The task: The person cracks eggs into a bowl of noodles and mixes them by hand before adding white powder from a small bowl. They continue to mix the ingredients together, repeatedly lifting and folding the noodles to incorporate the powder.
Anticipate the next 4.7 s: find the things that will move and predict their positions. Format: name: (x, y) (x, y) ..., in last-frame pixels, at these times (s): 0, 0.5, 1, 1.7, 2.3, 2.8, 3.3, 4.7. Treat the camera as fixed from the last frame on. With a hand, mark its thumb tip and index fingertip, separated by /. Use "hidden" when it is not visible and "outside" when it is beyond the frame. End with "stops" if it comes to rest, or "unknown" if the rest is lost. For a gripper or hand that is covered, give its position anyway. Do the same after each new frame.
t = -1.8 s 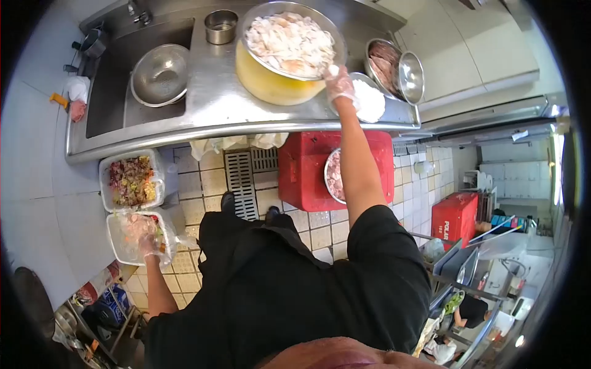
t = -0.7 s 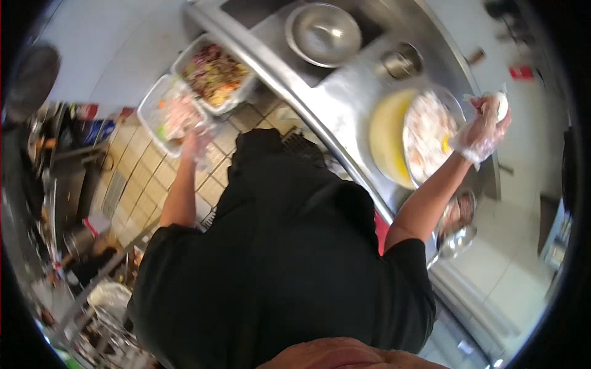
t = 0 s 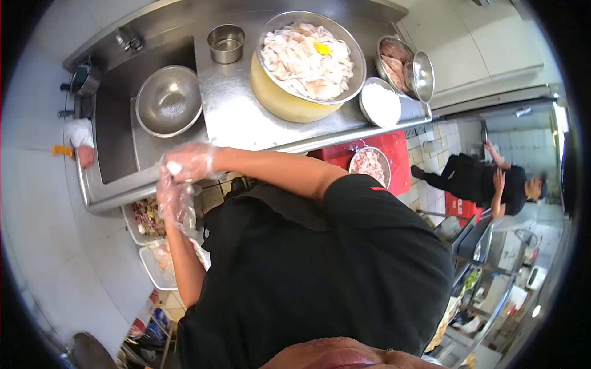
white egg: (174, 168) (367, 82) (339, 52) outside (139, 230) hidden hidden hidden
left hand: (163, 166)/(176, 165) (207, 137)/(209, 136) (190, 167)/(192, 166) (186, 239)/(190, 238) (196, 253)/(199, 252) (243, 59)/(239, 53) (303, 43)/(301, 38) (314, 43)/(303, 48)
right hand: (178, 179)/(171, 163) (357, 88)/(369, 80) (331, 54)/(336, 52) outside (146, 217)/(129, 193) (331, 54)/(348, 52) (313, 55)/(310, 46) (320, 55)/(327, 52)

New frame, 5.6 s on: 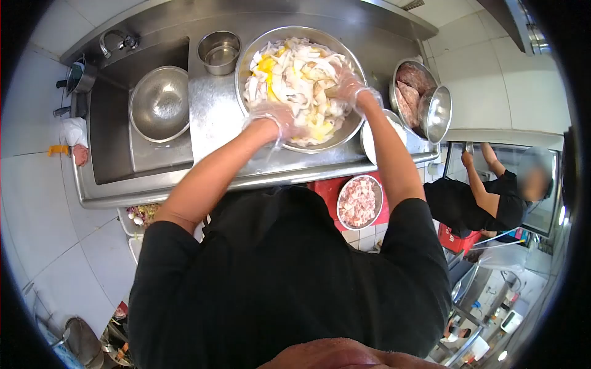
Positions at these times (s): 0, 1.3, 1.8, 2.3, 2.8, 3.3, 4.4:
left hand: (307, 127)/(285, 114) (302, 76)/(294, 67) (323, 99)/(313, 96) (307, 82)/(282, 76) (312, 74)/(306, 67) (281, 106)/(276, 101) (295, 88)/(293, 86)
right hand: (326, 89)/(333, 65) (317, 78)/(318, 68) (321, 76)/(313, 78) (319, 119)/(333, 108) (313, 72)/(317, 71) (297, 124)/(301, 119) (316, 79)/(314, 76)

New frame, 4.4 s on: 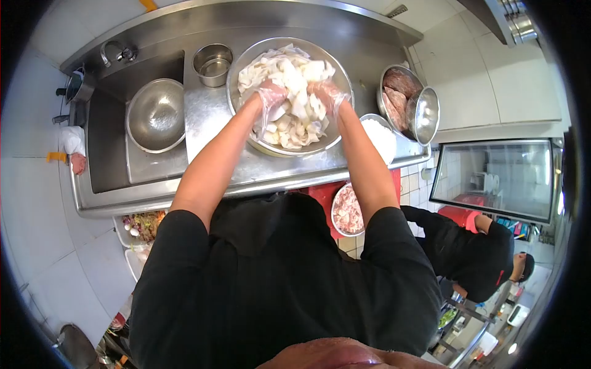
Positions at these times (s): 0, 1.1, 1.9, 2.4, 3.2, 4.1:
left hand: (284, 96)/(283, 94) (283, 84)/(284, 87) (290, 98)/(290, 95) (273, 132)/(265, 122) (283, 125)/(276, 121) (287, 115)/(275, 114)
right hand: (304, 86)/(302, 83) (291, 93)/(296, 91) (308, 86)/(301, 87) (312, 130)/(309, 116) (308, 97)/(317, 93) (303, 119)/(304, 111)

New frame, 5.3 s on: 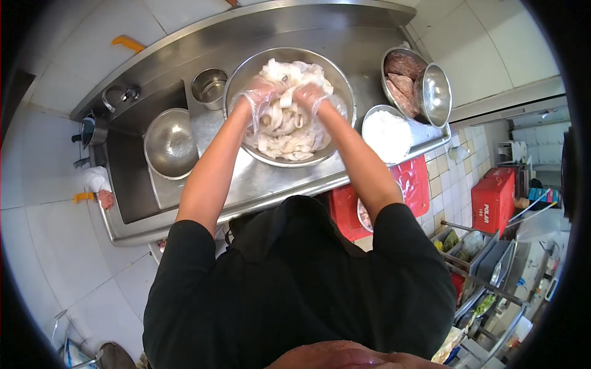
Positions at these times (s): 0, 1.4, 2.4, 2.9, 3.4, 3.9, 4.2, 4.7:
left hand: (291, 86)/(285, 80) (292, 89)/(292, 97) (288, 96)/(290, 92) (290, 89)/(277, 89) (291, 88)/(289, 81) (300, 123)/(285, 126) (284, 90)/(275, 88) (270, 128)/(255, 122)
right hand: (291, 93)/(293, 90) (292, 120)/(297, 118) (288, 92)/(292, 91) (310, 131)/(318, 130) (308, 96)/(314, 94) (290, 136)/(296, 135) (299, 96)/(307, 92) (323, 133)/(329, 122)

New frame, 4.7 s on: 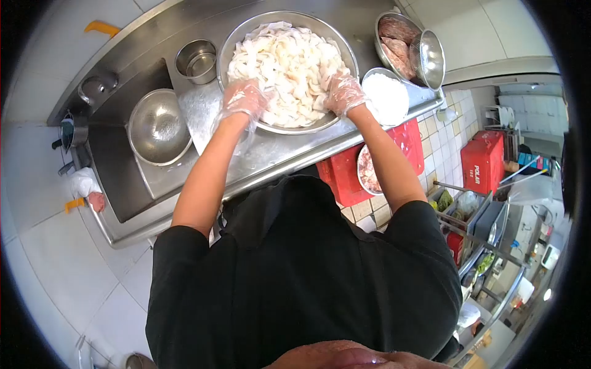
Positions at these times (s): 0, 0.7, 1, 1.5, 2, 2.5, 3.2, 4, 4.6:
left hand: (274, 94)/(255, 90) (269, 114)/(258, 92) (280, 80)/(283, 78) (294, 100)/(268, 91) (272, 97)/(267, 94) (278, 88)/(265, 84) (286, 64)/(278, 60) (283, 68)/(274, 67) (307, 106)/(291, 97)
right hand: (328, 97)/(333, 86) (328, 111)/(330, 92) (287, 91)/(291, 91) (322, 62)/(327, 56) (308, 104)/(312, 98) (316, 64)/(323, 51) (298, 58)/(297, 58) (286, 85)/(293, 83) (305, 82)/(301, 74)

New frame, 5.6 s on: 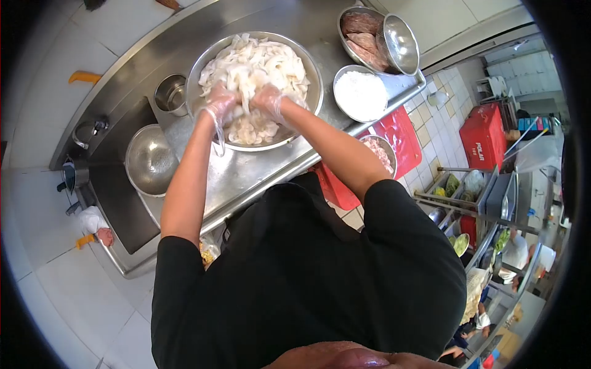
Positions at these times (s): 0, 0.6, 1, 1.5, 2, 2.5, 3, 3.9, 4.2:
pile of wide white noodles: (254, 83) (246, 91) (252, 92) (256, 98) (248, 89) (253, 94) (244, 90) stops
left hand: (245, 94)/(237, 83) (264, 118)/(248, 122) (243, 78)/(241, 76) (236, 99)/(227, 91) (245, 126)/(237, 124) (239, 112)/(227, 108) (237, 106)/(236, 105) (243, 87)/(242, 79) (229, 64)/(232, 52)
right hand: (248, 101)/(253, 96) (281, 102)/(282, 97) (260, 82)/(264, 79) (267, 66)/(260, 47) (260, 132)/(266, 122) (279, 83)/(280, 69) (251, 109)/(251, 105) (254, 92)/(255, 85) (250, 56)/(248, 40)

